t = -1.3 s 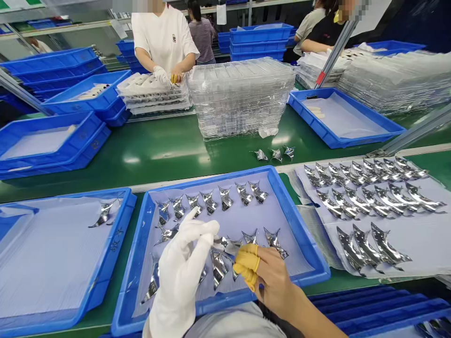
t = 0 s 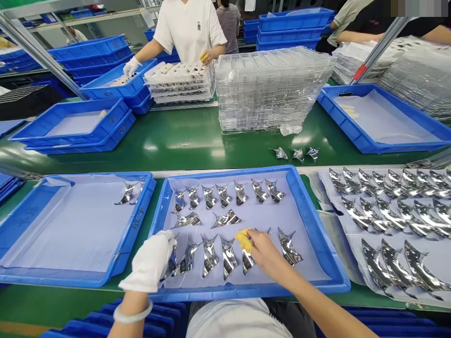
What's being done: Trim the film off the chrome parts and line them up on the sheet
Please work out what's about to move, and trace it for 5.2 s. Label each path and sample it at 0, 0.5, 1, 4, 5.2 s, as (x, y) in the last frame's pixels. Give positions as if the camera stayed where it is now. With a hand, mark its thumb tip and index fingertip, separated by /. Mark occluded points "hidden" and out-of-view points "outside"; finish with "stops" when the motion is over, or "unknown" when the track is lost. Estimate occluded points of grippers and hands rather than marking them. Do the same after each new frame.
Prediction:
curved chrome part: (170, 260) (235, 250) (248, 230) outside outside
curved chrome part: (187, 255) hidden hidden (237, 258) (239, 237)
left hand: (180, 236)/(176, 238) (228, 228)/(230, 226) (246, 241)/(228, 205) (229, 228)/(236, 225) (219, 223)/(224, 218)
right hand: (249, 242)/(242, 249) (243, 250)/(244, 257) (245, 249)/(250, 261) (249, 251)/(251, 260) (261, 261)/(244, 256)

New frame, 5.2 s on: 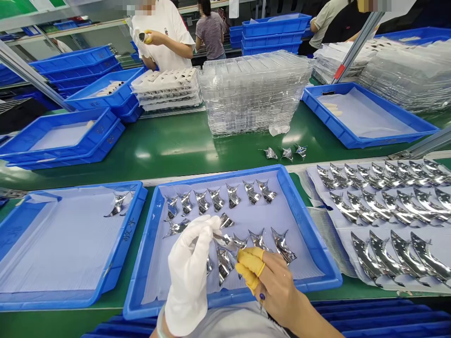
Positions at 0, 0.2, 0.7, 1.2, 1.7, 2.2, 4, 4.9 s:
curved chrome part: (227, 241) (228, 243) (225, 241) (235, 242) (234, 253) (231, 258) (245, 265) (240, 250)
left hand: (205, 228)/(211, 223) (210, 232)/(213, 223) (212, 231)/(219, 233) (216, 245)/(223, 235) (217, 225)/(213, 219) (218, 220)/(214, 218) unknown
right hand: (249, 264)/(231, 260) (250, 260)/(234, 258) (251, 264)/(236, 265) (249, 250)/(238, 254) (236, 260)/(248, 273) (239, 260)/(245, 265) (237, 260)/(248, 266) (248, 268)/(240, 272)

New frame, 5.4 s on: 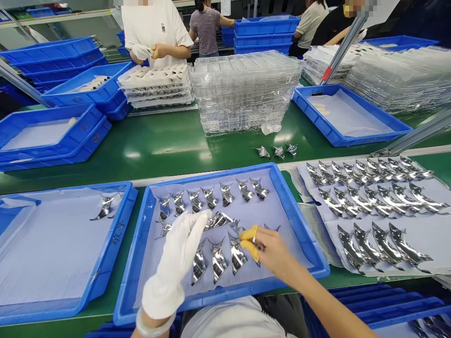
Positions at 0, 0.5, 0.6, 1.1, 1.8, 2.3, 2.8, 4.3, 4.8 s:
curved chrome part: (238, 231) (253, 211) (255, 210) stops
curved chrome part: (199, 263) (199, 263) (196, 262) (198, 232) (227, 228) (219, 243) (229, 248) (220, 258) (231, 267)
left hand: (195, 224)/(207, 216) (197, 246)/(198, 244) (197, 246)/(197, 245) (197, 234)/(196, 239) (216, 235)/(208, 216) (208, 238)/(208, 230) (215, 247)/(217, 237) (222, 223)/(217, 217) unknown
right hand: (245, 240)/(241, 243) (261, 219)/(256, 220) (260, 223)/(253, 223) (231, 240)/(232, 249) (239, 245)/(240, 259) (246, 259)/(229, 263) (240, 256)/(222, 256) (237, 252)/(240, 264) (228, 239)/(239, 254)

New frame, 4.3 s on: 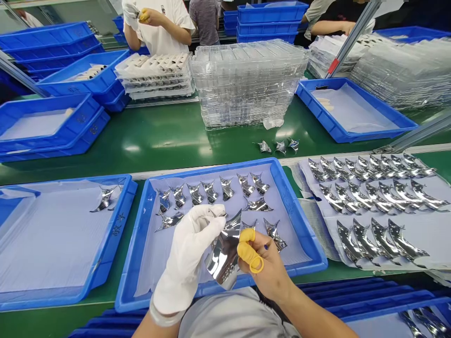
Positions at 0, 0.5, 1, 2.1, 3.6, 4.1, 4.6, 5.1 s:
curved chrome part: (225, 250) (226, 254) (228, 250) (222, 247) (224, 265) (221, 261) (223, 268) (221, 266)
right hand: (238, 245)/(241, 256) (229, 232)/(240, 247) (231, 250)/(242, 260) (237, 246)/(227, 245) (239, 259)/(219, 273) (238, 263)/(216, 258) (239, 266)/(213, 258) (236, 272)/(212, 256)

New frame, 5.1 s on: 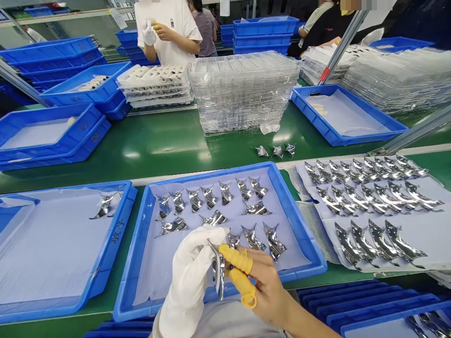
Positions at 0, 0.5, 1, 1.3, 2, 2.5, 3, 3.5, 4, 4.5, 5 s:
curved chrome part: (219, 268) (218, 270) (218, 270) (218, 270) (218, 269) (218, 267) (218, 262) (219, 264) (219, 265) (220, 262) (224, 245)
left hand: (212, 246)/(217, 235) (211, 246)/(216, 237) (212, 250)/(215, 237) (213, 249)/(216, 238) (213, 250)/(215, 237) (213, 248)/(215, 235) (214, 244)/(217, 230) (215, 247)/(216, 234) (215, 246)/(218, 234) (215, 244)/(218, 231) (212, 231)/(208, 219)
right hand: (234, 272)/(210, 259) (235, 269)/(213, 254) (232, 269)/(210, 256) (232, 266)/(210, 256) (231, 264)/(212, 257) (229, 260)/(215, 255) (229, 257)/(215, 250) (231, 260)/(211, 253) (229, 259)/(209, 256) (233, 255)/(217, 247) (228, 256)/(222, 264)

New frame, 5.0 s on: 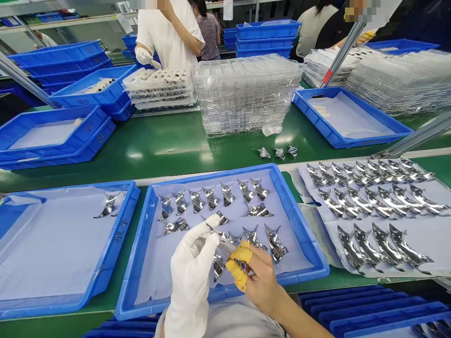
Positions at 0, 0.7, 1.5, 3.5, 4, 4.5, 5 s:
curved chrome part: (225, 246) (218, 241) (216, 256) hidden (160, 265) stops
curved chrome part: (218, 267) (218, 267) (218, 267) (218, 267) (215, 256) (215, 246) (226, 229)
left hand: (214, 231)/(210, 220) (215, 249)/(216, 240) (209, 232)/(208, 229) unknown
right hand: (230, 257)/(224, 265) (231, 253)/(233, 266) (229, 259)/(232, 264) (231, 237)/(231, 242) (229, 238)/(238, 244) (228, 241)/(232, 253) (233, 246)/(238, 259)

